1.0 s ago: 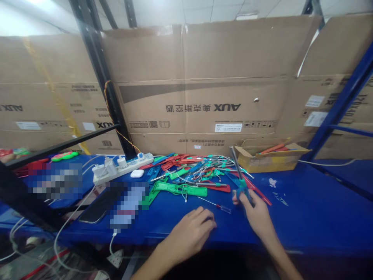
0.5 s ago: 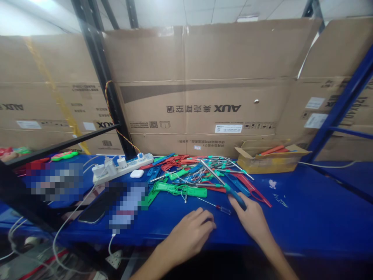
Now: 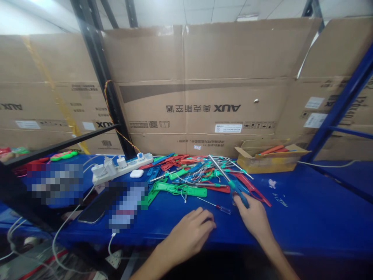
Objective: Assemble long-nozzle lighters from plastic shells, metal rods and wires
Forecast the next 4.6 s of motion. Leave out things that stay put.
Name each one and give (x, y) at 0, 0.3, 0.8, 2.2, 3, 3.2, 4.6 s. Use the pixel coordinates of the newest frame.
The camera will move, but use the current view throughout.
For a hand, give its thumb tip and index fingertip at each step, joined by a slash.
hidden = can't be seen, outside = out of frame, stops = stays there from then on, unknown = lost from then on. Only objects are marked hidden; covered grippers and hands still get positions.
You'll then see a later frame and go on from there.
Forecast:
assembled blue long-nozzle lighter: (232, 185) (233, 185) (233, 185) hidden hidden (274, 153) (283, 150)
left hand: (210, 230)/(216, 230) (210, 230)/(216, 230) (210, 229)/(215, 229) (210, 231)/(216, 231) (210, 231)/(216, 231) (210, 231)/(216, 231) (191, 166)/(189, 162)

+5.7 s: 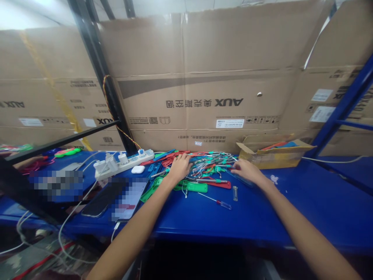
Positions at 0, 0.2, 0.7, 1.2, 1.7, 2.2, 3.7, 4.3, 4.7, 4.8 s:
blue lighter shell half: (244, 180) (243, 179) (220, 178) (210, 196) (213, 197) hidden (213, 199) stops
small screwdriver: (216, 201) (216, 201) (216, 201) (216, 201) (216, 201) (218, 186) (210, 191) stops
left hand: (193, 164)/(191, 159) (191, 163)/(190, 158) (213, 174)/(214, 175) (199, 160)/(199, 163) (227, 211)/(216, 200) (218, 192)/(214, 190) (209, 163)/(209, 159) (208, 171)/(214, 160) (208, 173)/(215, 169) (210, 176)/(214, 170)
right hand: (231, 169)/(232, 165) (228, 166)/(230, 168) (213, 167)/(206, 163) (210, 200)/(207, 190) (227, 161)/(223, 152) (234, 162)/(234, 160) (217, 165)/(212, 168) (219, 161)/(218, 164) (220, 162)/(223, 162) (221, 161)/(223, 160)

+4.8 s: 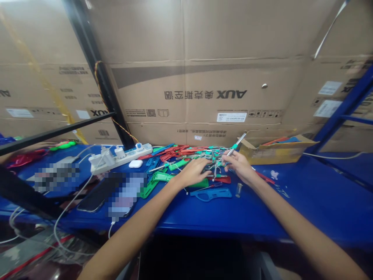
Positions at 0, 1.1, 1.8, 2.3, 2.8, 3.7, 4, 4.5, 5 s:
blue lighter shell half: (212, 194) (212, 194) (212, 194) (212, 194) (212, 194) (205, 200) (206, 199) (206, 201) (206, 204)
metal nozzle rod with wires: (234, 148) (228, 150) (234, 148) (218, 166) (214, 167) (188, 197) (187, 197) (189, 199) (188, 200)
left hand: (210, 170)/(213, 165) (210, 162)/(210, 160) (205, 157)/(209, 150) (216, 170)/(218, 167) (212, 171)/(221, 164) (191, 201)/(197, 192) (191, 200)/(195, 192) (191, 200)/(194, 199) (191, 201)/(195, 199)
right hand: (221, 156)/(223, 155) (214, 164)/(215, 162) (222, 160)/(221, 163) (222, 165)/(227, 178) (228, 152)/(219, 171) (214, 213)/(210, 201) (217, 204)/(213, 204) (217, 205)/(211, 205) (217, 206)/(212, 208)

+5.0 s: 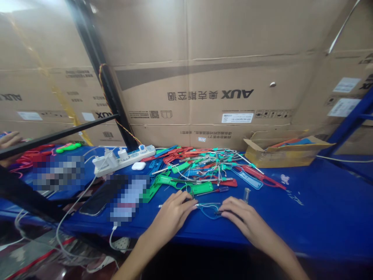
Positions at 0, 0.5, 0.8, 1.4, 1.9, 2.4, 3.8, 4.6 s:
blue lighter shell half: (212, 210) (211, 212) (212, 213) (212, 213) (210, 218) (211, 219) (211, 215) (210, 205)
metal nozzle rod with wires: (192, 205) (195, 209) (195, 210) (193, 208) (199, 214) (199, 217) (198, 211) (194, 202)
left hand: (195, 207)/(200, 204) (197, 210)/(201, 208) (197, 212)/(203, 208) (196, 211)/(200, 208) (198, 219)/(204, 213) (198, 220)/(205, 216) (198, 215)/(202, 208) (193, 205)/(198, 200)
right hand: (223, 213)/(218, 215) (223, 215)/(219, 216) (224, 212)/(221, 216) (224, 213)/(222, 212) (212, 217)/(206, 214) (211, 213)/(209, 219) (215, 211)/(208, 211) (219, 219)/(220, 215)

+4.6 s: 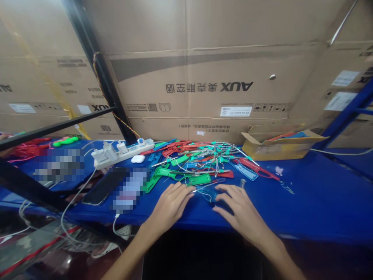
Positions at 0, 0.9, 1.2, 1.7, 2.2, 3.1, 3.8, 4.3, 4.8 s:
blue lighter shell half: (207, 194) (210, 201) (210, 202) (212, 208) stops
metal nozzle rod with wires: (192, 192) (194, 196) (194, 198) (194, 198) (195, 199) (194, 204) (191, 203) (189, 202) (187, 202)
left hand: (191, 195)/(196, 190) (193, 199)/(199, 195) (193, 200)/(199, 197) (194, 201)/(199, 198) (193, 201)/(199, 200) (196, 205)/(199, 206) (195, 203)/(198, 203) (197, 205)/(201, 199) (204, 201)/(206, 202)
right hand: (216, 207)/(216, 204) (223, 209)/(221, 210) (224, 207)/(222, 209) (226, 201)/(222, 202) (224, 203)/(222, 206) (222, 210)/(220, 211) (225, 212)/(216, 209) stops

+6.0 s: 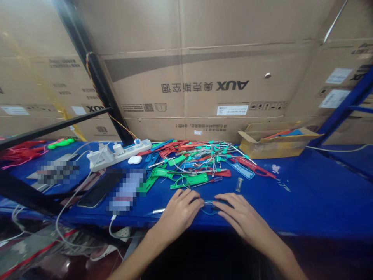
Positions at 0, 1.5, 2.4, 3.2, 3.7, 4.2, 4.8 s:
metal nozzle rod with wires: (184, 208) (184, 209) (185, 207) (186, 204) (188, 203) stops
left hand: (201, 204)/(205, 203) (205, 210)/(206, 203) (205, 209)/(206, 204) (205, 195)/(205, 199) (203, 203)/(206, 195) (198, 201)/(200, 202) (196, 201)/(199, 205)

